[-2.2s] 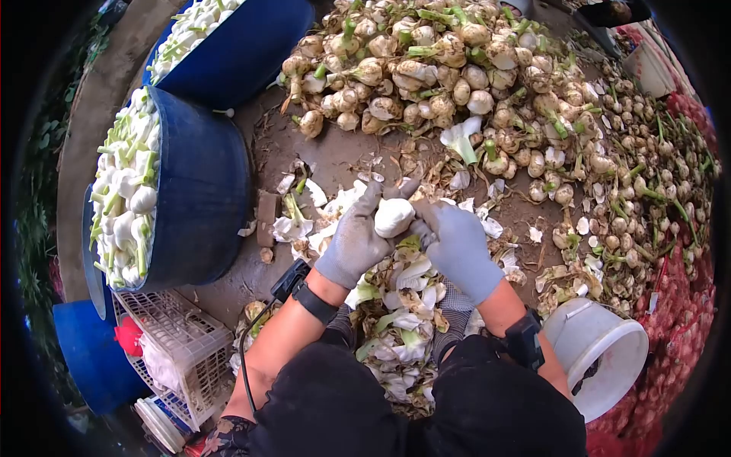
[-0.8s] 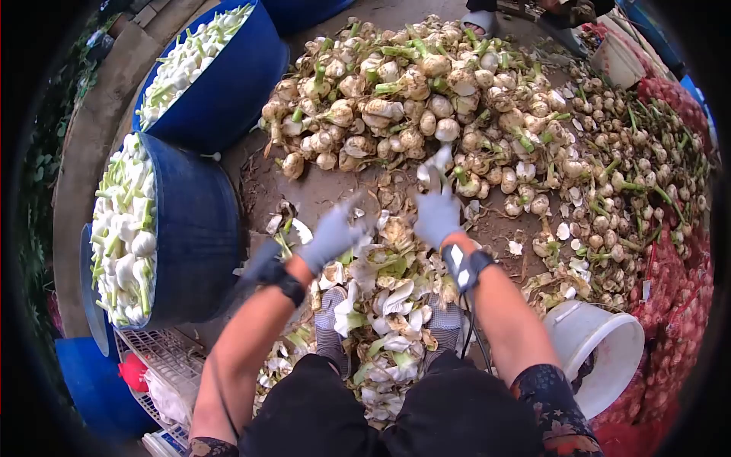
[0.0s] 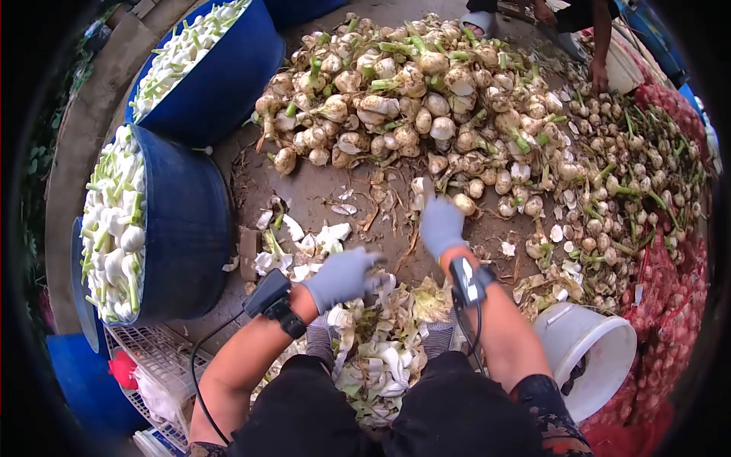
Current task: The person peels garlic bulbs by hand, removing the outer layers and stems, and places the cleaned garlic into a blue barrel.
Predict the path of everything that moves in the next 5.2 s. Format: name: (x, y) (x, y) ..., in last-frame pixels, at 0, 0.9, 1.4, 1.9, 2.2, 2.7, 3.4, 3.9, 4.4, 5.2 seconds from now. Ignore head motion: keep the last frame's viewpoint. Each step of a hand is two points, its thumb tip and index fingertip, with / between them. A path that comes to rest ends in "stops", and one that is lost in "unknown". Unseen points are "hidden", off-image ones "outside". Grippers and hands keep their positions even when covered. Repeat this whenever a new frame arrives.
garlic bulb: hidden (383, 247) (389, 245) (388, 246) (391, 246) (385, 250) (388, 250) (369, 256) hidden hidden
garlic bulb: (463, 205) (463, 205) (463, 205) (463, 205) (463, 205) (463, 205) (463, 205) (463, 205) (463, 205) (415, 258)
left hand: (383, 281)/(382, 260) (399, 266)/(387, 223) (394, 262)/(392, 226) (376, 239)/(402, 229) (396, 247)/(395, 220) (395, 268)/(391, 227) (372, 236)/(387, 224) (357, 244)/(370, 235) (198, 105)/(213, 89) (417, 277)/(422, 236)
right hand: (429, 217)/(428, 189) (402, 245)/(396, 243) (411, 243)/(401, 252) (415, 251)/(416, 250) (406, 252)/(402, 245) (419, 256)/(417, 243) (439, 249)/(434, 234) (434, 237)/(431, 235) (429, 267)/(423, 254) (431, 252)/(423, 252)

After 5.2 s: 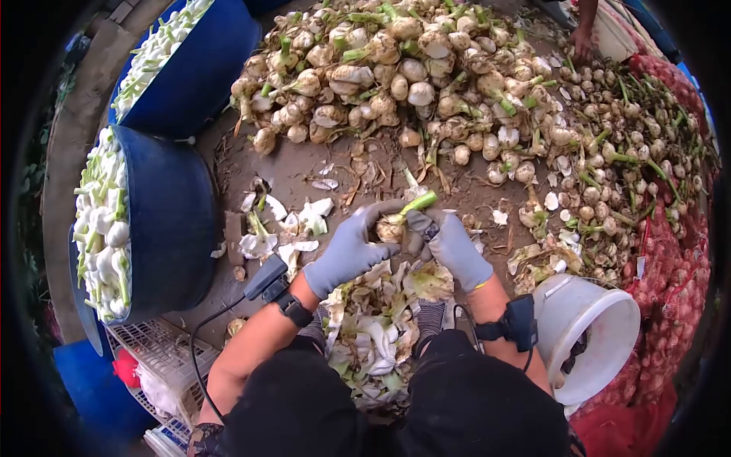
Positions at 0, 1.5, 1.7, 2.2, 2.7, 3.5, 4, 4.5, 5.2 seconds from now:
garlic bulb: (391, 227) (369, 233) (380, 220) (359, 219) (298, 188) hidden hidden hidden hidden
garlic bulb: hidden hidden hidden hidden hidden (389, 205) (378, 216) (373, 212) (371, 210)
left hand: (398, 249)/(400, 205) (361, 200)/(355, 187) (392, 225)/(383, 198) (343, 188)/(370, 195) (291, 190)/(296, 173) (403, 230)/(394, 184) (389, 240)/(384, 191) (355, 214)/(375, 187) (344, 196)/(380, 183)
right hand: (411, 220)/(403, 221) (381, 244)/(373, 236) (391, 234)/(383, 227) (407, 215)/(400, 182) (386, 267)/(379, 253) (432, 206)/(419, 192) (409, 218)/(396, 215) (409, 220)/(400, 215) (413, 215)/(407, 191)

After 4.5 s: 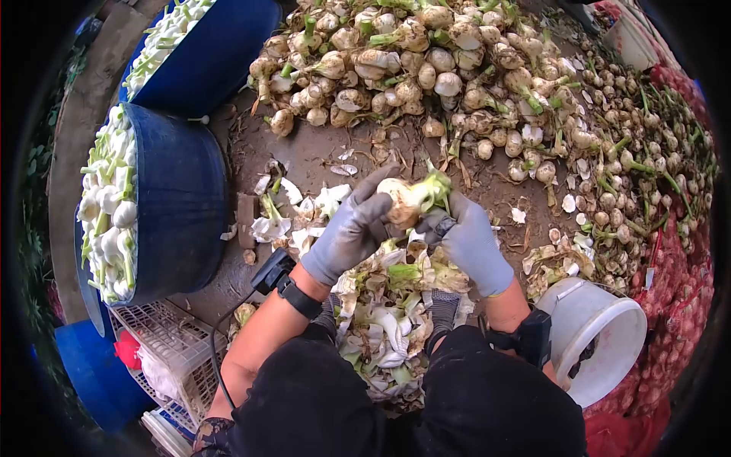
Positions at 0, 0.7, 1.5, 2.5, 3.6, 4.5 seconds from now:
garlic bulb: (399, 201) (398, 199) (396, 221) (392, 209) (90, 206) hidden
garlic bulb: (546, 173) (546, 173) (546, 173) (546, 173) (546, 173) (417, 218)
left hand: (383, 202)/(401, 176) (372, 182)/(407, 172) (405, 245)/(411, 197) (401, 207)/(403, 184) (103, 196)/(105, 163) (434, 243)/(431, 189)
right hand: (434, 212)/(424, 206) (439, 207)/(435, 182) (451, 197)/(450, 184) (418, 238)/(410, 228) (495, 210)/(493, 190) (452, 217)/(439, 204)

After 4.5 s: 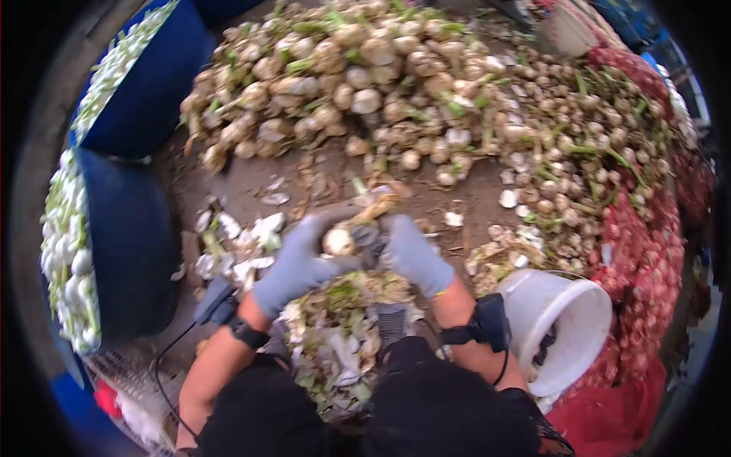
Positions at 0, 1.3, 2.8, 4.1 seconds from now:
garlic bulb: (339, 240) (318, 227) hidden hidden
garlic bulb: (447, 175) (447, 175) (343, 233) (322, 232)
left hand: (356, 263)/(348, 210) (302, 217)/(303, 200) (340, 240)/(340, 205) (320, 240)/(321, 211)
right hand: (372, 235)/(359, 223) (340, 248)/(333, 240) (363, 216)/(352, 200) (328, 235)/(327, 232)

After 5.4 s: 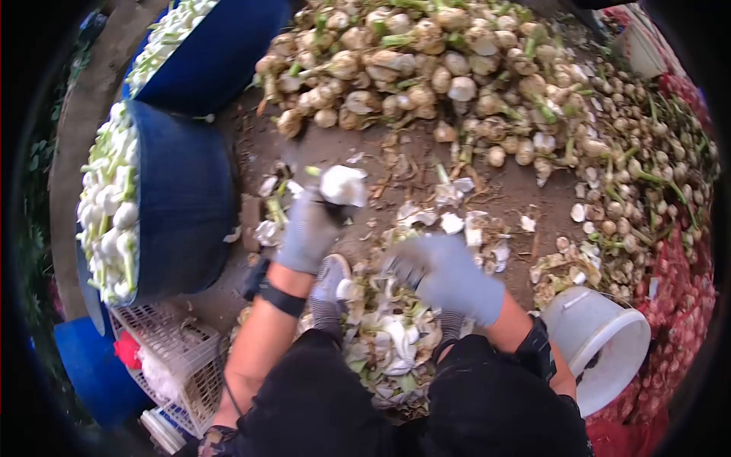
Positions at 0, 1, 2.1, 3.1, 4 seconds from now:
garlic bulb: (496, 155) (427, 215) stops
left hand: (322, 168)/(339, 164) (431, 231)/(430, 196) (430, 232)/(425, 192) (406, 200)/(430, 205) (432, 235)/(426, 190)
right hand: (412, 259)/(395, 238) (441, 205)/(431, 220) (442, 211)/(428, 219) (451, 221)/(448, 208) (439, 223)/(434, 211)

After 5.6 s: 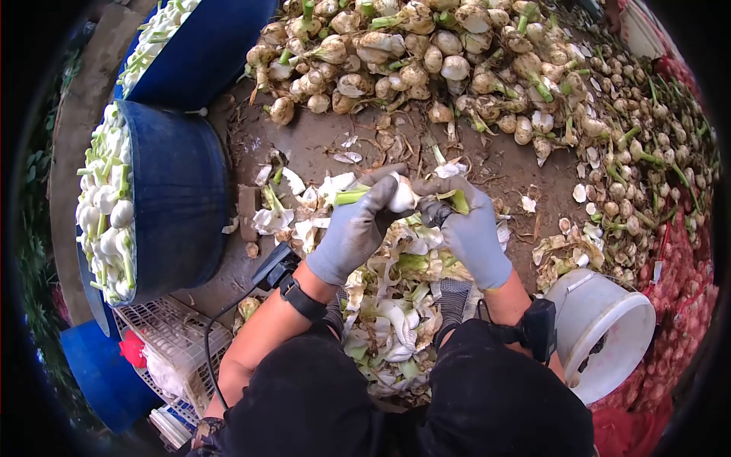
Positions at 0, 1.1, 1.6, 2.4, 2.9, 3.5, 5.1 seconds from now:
garlic bulb: (400, 194) (135, 41) hidden hidden hidden hidden hidden
garlic bulb: hidden hidden (443, 213) (411, 207) (409, 198) (392, 196) hidden
garlic bulb: (441, 113) (441, 113) (441, 113) (441, 113) (441, 113) (441, 113) (407, 144)
left hand: (386, 180)/(403, 168) (132, 84)/(179, 29) (434, 226)/(438, 184) (412, 230)/(420, 187) (383, 187)/(419, 177) (378, 169)/(374, 159) (390, 162)/(388, 149)
right hand: (427, 202)/(420, 189) (405, 297)/(385, 270) (455, 210)/(451, 204) (434, 201)/(423, 198) (443, 199)/(443, 191) (419, 201)/(413, 201) (414, 156)/(409, 140)

